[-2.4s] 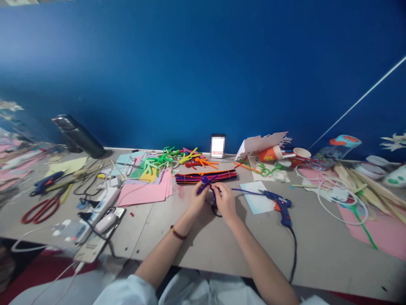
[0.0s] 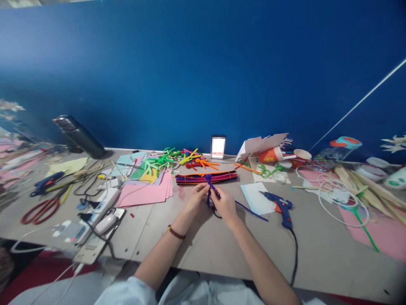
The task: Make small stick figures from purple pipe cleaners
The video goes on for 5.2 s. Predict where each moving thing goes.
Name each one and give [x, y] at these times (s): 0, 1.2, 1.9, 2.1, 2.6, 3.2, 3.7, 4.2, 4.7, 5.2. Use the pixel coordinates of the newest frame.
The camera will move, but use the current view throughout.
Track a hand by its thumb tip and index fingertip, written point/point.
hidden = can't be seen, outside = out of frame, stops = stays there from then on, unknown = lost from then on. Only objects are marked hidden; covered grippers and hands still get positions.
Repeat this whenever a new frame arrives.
right hand: [212, 191]/[209, 190] [212, 191]/[208, 190] [211, 189]/[207, 191] [213, 187]/[210, 190] [212, 191]/[208, 189] [214, 188]/[212, 188] [213, 188]/[212, 190] [214, 187]/[218, 194] [211, 191]/[209, 191] [213, 189]/[209, 190]

